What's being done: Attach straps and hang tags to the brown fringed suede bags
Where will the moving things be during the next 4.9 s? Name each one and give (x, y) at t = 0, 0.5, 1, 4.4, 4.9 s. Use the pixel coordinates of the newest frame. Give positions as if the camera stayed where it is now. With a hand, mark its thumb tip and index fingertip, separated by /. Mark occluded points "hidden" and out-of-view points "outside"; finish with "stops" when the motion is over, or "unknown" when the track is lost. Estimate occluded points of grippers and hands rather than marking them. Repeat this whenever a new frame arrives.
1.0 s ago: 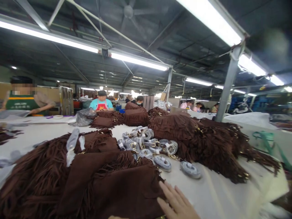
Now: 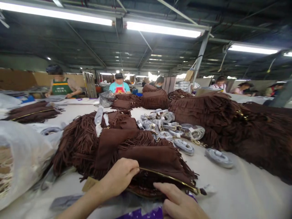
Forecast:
coiled plastic-wrapped strap with gold clasps: (184, 147) (184, 147) (184, 147) (126, 151) (122, 150)
left hand: (138, 169)/(133, 178) (132, 156)/(129, 163) (129, 167)/(139, 165) (121, 154)/(133, 145) (125, 167)/(130, 159)
right hand: (163, 211)/(164, 217) (144, 189)/(148, 196) (139, 175)/(142, 182) unknown

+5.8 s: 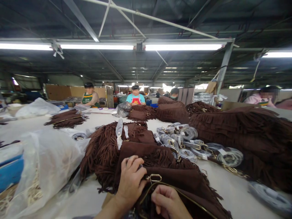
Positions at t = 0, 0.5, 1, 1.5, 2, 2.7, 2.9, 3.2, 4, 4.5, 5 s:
brown fringed suede bag: (178, 192) (179, 191) (180, 191) (180, 193) (180, 193) (181, 192) (181, 192) (181, 192) (180, 193) (181, 199) (173, 195)
coiled plastic-wrapped strap with gold clasps: (141, 170) (141, 169) (141, 169) (139, 171) (139, 174) (141, 175) (141, 175) (141, 175) (139, 176) (142, 178) outside
left hand: (139, 177)/(146, 176) (143, 175)/(148, 175) (145, 180)/(152, 182) (147, 173)/(147, 181) (153, 184)/(157, 193) (155, 191)/(157, 199) (155, 192)/(157, 200) (155, 192)/(157, 200) (153, 188)/(156, 196) (131, 204)/(128, 213) (151, 195)/(158, 204)
right hand: (151, 196)/(156, 203) (151, 194)/(157, 202) (151, 191)/(156, 201) (156, 193)/(154, 198) (167, 206)/(163, 213) (163, 193)/(157, 196) (161, 193)/(157, 196) (161, 193)/(157, 198) (162, 188)/(157, 194) (146, 180)/(143, 166) outside

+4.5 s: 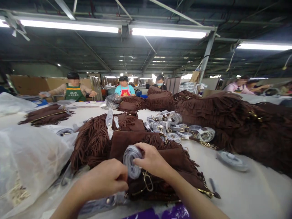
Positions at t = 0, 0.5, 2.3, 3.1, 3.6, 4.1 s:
brown fringed suede bag: (167, 172) (160, 170) (164, 170) (155, 171) (157, 175) (157, 174)
coiled plastic-wrapped strap with gold clasps: (133, 162) (164, 193) hidden hidden hidden hidden
left hand: (124, 184)/(122, 191) (142, 174)/(148, 180) (117, 216)/(124, 206) unknown
right hand: (136, 163)/(133, 152) (172, 191)/(164, 189) unknown

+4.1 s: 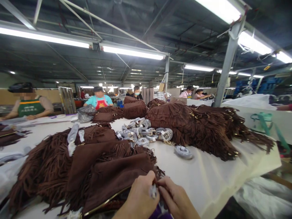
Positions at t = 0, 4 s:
left hand: (154, 190)/(157, 190) outside

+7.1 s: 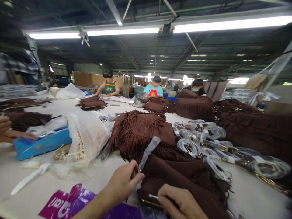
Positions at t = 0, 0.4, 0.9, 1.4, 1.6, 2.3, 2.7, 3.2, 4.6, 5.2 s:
brown fringed suede bag: (185, 182) (181, 180) (169, 172) (172, 171) (172, 171) (173, 171) (174, 172) (173, 172) (175, 173) (180, 179)
left hand: (142, 176)/(138, 177) (137, 175)/(137, 173) (133, 178)/(134, 173) (135, 198)/(137, 170) (133, 188)/(136, 176) (135, 182)/(137, 170) (131, 190)/(138, 175) (134, 187)/(136, 171) (137, 174)/(135, 178) (134, 172)/(132, 176)
right hand: (160, 199)/(162, 213) (148, 185)/(150, 196) (141, 185)/(141, 192) (142, 185)/(141, 192) (142, 186)/(141, 192) (140, 186)/(140, 194) (139, 187)/(141, 196) (140, 188)/(138, 190) (134, 166)/(134, 174) (137, 173)/(135, 176)

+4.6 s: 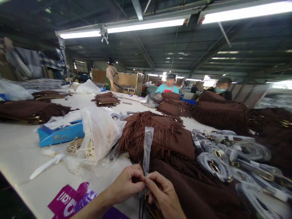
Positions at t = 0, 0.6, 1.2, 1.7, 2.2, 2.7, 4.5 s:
brown fringed suede bag: (192, 192) (197, 201) stops
brown paper hang tag with string: hidden hidden (151, 217) (146, 186) (146, 186) (117, 162) (122, 190)
left hand: (148, 187)/(144, 190) (144, 184)/(142, 188) (140, 180)/(138, 178) (141, 187)/(140, 186) (146, 189)/(144, 189) (116, 157)/(114, 152) (90, 147)/(91, 148)
right hand: (146, 179)/(144, 185) (147, 185)/(145, 189) outside/(150, 210) (150, 193)/(144, 192) (146, 190)/(141, 190) (162, 174)/(159, 183) unknown

